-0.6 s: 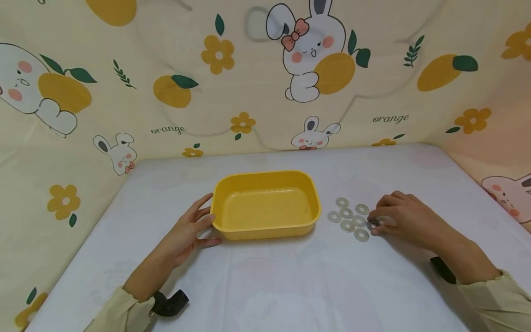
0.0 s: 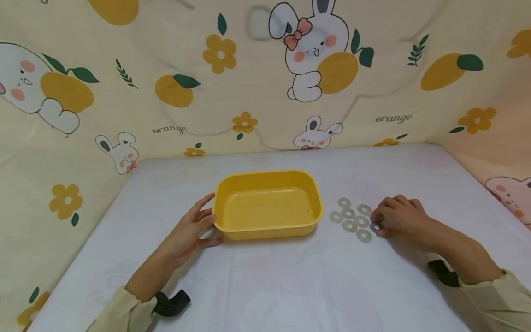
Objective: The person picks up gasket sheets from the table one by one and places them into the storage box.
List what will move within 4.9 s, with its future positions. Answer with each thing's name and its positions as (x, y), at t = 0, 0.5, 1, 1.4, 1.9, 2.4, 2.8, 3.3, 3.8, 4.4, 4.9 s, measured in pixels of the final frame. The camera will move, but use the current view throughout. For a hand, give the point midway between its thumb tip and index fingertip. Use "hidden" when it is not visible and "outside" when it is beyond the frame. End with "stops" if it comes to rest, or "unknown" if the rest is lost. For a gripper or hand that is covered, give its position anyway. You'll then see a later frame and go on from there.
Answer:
flat metal washer: (376, 227) (380, 228) (380, 229) (376, 223) (358, 211) (340, 201) (324, 192) (310, 188) (304, 193) (302, 212) (302, 212)
right hand: (378, 228) (377, 230) (380, 232) (377, 226) (360, 215) (341, 205) (327, 196) (313, 192) (307, 195) stops

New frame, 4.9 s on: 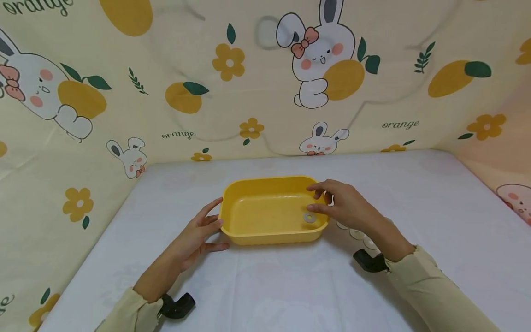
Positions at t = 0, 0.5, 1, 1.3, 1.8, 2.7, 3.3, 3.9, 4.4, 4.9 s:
right hand: (313, 200) (318, 201) (360, 204) (380, 207) (387, 224) (388, 225) (389, 227) (388, 226) (388, 224) (387, 221)

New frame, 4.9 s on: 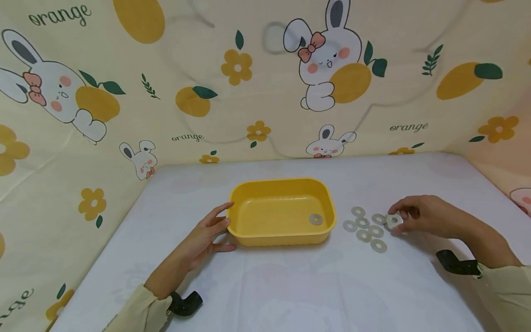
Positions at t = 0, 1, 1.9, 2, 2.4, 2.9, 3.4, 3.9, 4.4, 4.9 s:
flat metal washer: (394, 220) (388, 212) (364, 205) (360, 204) (348, 204) (334, 200) (322, 202) (315, 196) (312, 198) (305, 213)
right hand: (395, 224) (391, 216) (367, 210) (363, 209) (351, 210) (336, 205) (326, 206) (319, 200) (314, 202) (317, 195)

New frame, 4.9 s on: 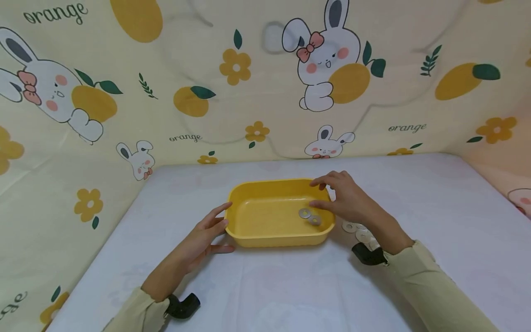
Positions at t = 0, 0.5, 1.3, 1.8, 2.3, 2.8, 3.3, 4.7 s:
right hand: (316, 196) (328, 188) (360, 185) (356, 208) (383, 243) (380, 245) (377, 245) (375, 247)

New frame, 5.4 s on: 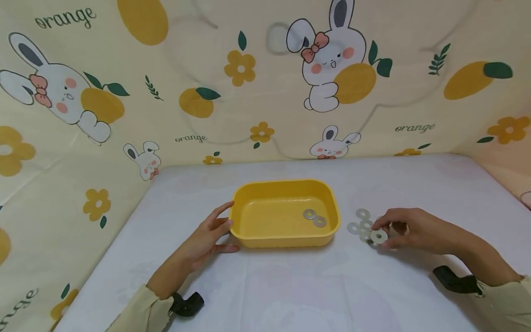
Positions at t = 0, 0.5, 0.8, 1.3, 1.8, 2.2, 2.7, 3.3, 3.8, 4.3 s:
flat metal washer: (378, 236) (379, 228) (376, 225) (364, 215) (346, 205) (331, 195) (321, 190) (313, 194) (314, 209) (314, 209)
right hand: (380, 238) (380, 232) (379, 227) (366, 219) (349, 209) (334, 200) (323, 194) (317, 197) (322, 192) (323, 194)

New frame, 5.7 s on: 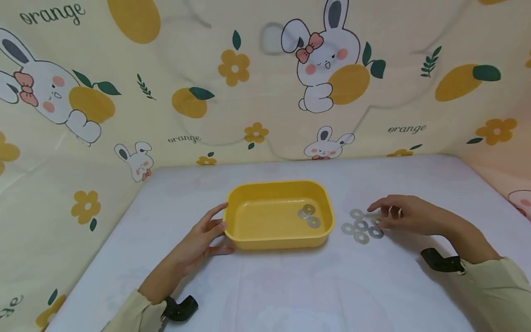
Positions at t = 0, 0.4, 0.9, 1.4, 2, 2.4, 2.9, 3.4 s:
flat metal washer: (376, 219) (378, 220) (383, 222) (384, 222) (384, 223) (385, 223) (382, 216) (374, 209)

